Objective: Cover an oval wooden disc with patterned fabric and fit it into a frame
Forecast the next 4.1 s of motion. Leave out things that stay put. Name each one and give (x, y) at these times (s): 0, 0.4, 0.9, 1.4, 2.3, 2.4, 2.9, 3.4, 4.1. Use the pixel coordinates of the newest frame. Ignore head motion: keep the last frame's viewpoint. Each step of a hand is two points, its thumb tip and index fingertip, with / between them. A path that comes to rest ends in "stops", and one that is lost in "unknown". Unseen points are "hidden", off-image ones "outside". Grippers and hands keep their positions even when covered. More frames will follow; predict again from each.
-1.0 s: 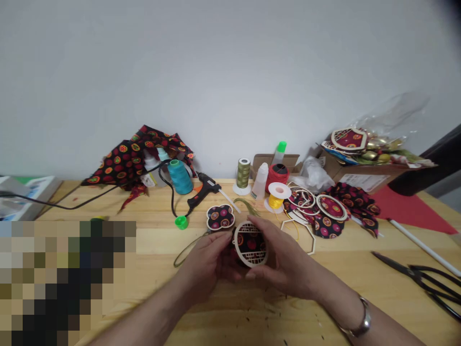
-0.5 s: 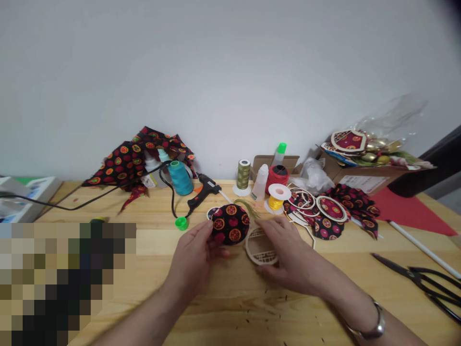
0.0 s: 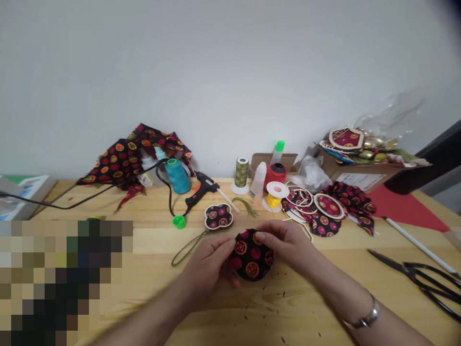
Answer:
oval disc covered in black patterned fabric: (253, 255) (254, 265) (254, 275) (248, 259) (246, 256) (246, 255) (246, 257) (246, 254) (247, 238)
left hand: (241, 240)/(249, 248) (248, 250)/(252, 254) (248, 253)/(254, 263) (241, 242)/(248, 247) (240, 240)/(246, 243) (239, 239)/(244, 244) (240, 240)/(245, 246) (238, 238)/(244, 244) (229, 228)/(238, 236)
right hand: (257, 233)/(255, 236) (253, 239)/(256, 250) (247, 251)/(252, 251) (255, 229)/(260, 247) (254, 234)/(256, 241) (259, 227)/(260, 238) (251, 244)/(255, 248) (255, 239)/(262, 249) (261, 228)/(265, 238)

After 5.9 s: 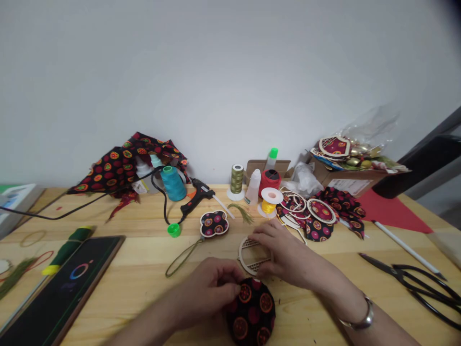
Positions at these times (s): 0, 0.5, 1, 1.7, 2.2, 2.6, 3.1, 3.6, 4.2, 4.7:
oval wooden lattice frame: (256, 256) (245, 251) stops
translucent white glue bottle: (253, 186) (253, 186) (251, 189) (251, 188) (229, 244) (230, 243) (252, 272) (322, 300) (331, 263) (321, 268)
right hand: (260, 269)/(247, 242) (263, 218)/(260, 223) (251, 184)/(261, 178) (249, 177)/(256, 181) (224, 233)/(233, 229) (255, 250)/(249, 239) (265, 261)/(244, 253) (280, 278)/(286, 249) (297, 255)/(292, 222) (294, 267)/(282, 236)

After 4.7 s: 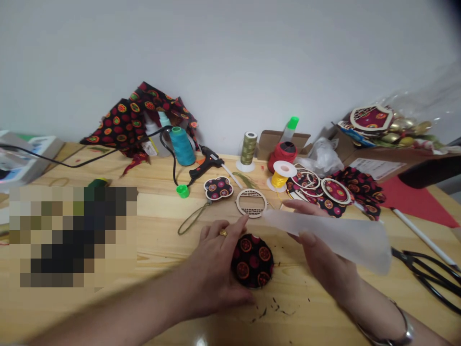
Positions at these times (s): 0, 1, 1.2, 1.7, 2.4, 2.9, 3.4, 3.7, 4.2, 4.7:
oval disc covered in black patterned fabric: (252, 260) (248, 251) stops
translucent white glue bottle: (333, 235) (283, 221) (277, 222) (281, 225) (276, 226) (279, 224) (283, 221) (277, 227) stops
left hand: (251, 302)/(247, 219) (278, 299)/(282, 296) (277, 297)/(282, 291) (278, 295)/(283, 288) (280, 294)/(286, 284) (277, 294)/(284, 285) (276, 293)/(285, 285) stops
right hand: (301, 232)/(292, 204) (266, 226)/(269, 218) (263, 229)/(267, 219) (266, 230)/(270, 221) (261, 233)/(264, 223) (263, 228)/(267, 222) (268, 223)/(273, 223) (262, 232)/(265, 226) (266, 225)/(272, 227) (264, 230)/(269, 226)

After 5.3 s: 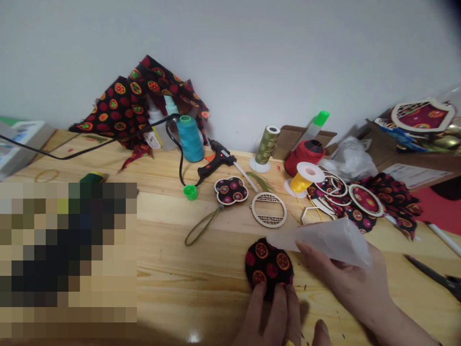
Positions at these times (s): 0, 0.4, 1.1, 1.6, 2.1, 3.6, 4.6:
translucent white glue bottle: (321, 240) (321, 243) (321, 239) (315, 248) (324, 239) (342, 218) (293, 238)
left hand: (302, 324)/(307, 312) (302, 322)/(306, 310) (301, 322)/(305, 312) (299, 323)/(307, 313) (301, 324)/(303, 312) (304, 332)/(313, 319) (305, 333)/(313, 322)
right hand: (301, 242)/(313, 255) (299, 245)/(309, 254) (301, 242)/(317, 257) (293, 252)/(303, 256) (302, 240)/(315, 254) (349, 214)/(344, 225) (288, 238)/(289, 253)

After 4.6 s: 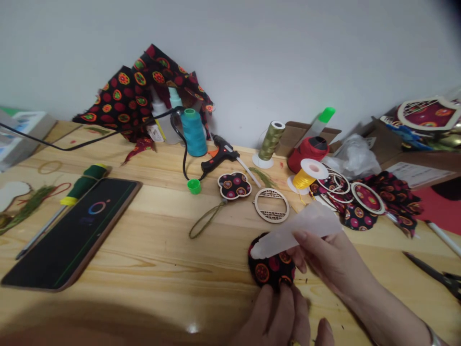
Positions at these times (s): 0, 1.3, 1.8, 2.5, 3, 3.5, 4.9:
translucent white glue bottle: (297, 232) (305, 250) (312, 235) (330, 216) (327, 217) (317, 227) (317, 233)
left hand: (307, 323)/(315, 313) (316, 327)/(321, 315) (314, 322)/(324, 316) (293, 312)/(294, 297) (294, 311)/(295, 303) (300, 313)/(295, 295) (297, 313)/(295, 294)
right hand: (293, 232)/(293, 246) (288, 266)/(286, 246) (297, 244)/(297, 235) (341, 212)/(334, 220) (327, 213)/(322, 225) (301, 230)/(308, 239) (298, 240)/(306, 240)

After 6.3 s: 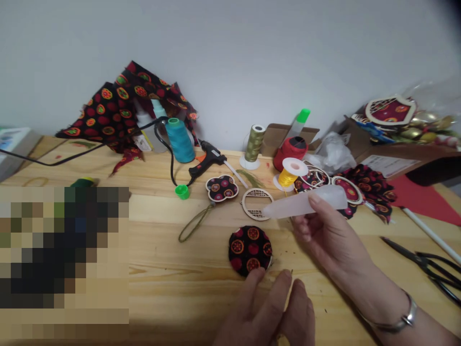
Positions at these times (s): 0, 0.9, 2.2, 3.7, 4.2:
translucent white glue bottle: (306, 203) (317, 222) (318, 235) (317, 223) (305, 243)
left hand: (298, 312)/(303, 300) (251, 270)/(256, 268) (255, 266)/(255, 264) (248, 270)/(255, 266) (248, 268)/(249, 272)
right hand: (310, 194)/(305, 203) (305, 223)/(310, 235) (298, 244)/(312, 250) (320, 213)/(316, 224) (292, 247)/(301, 261)

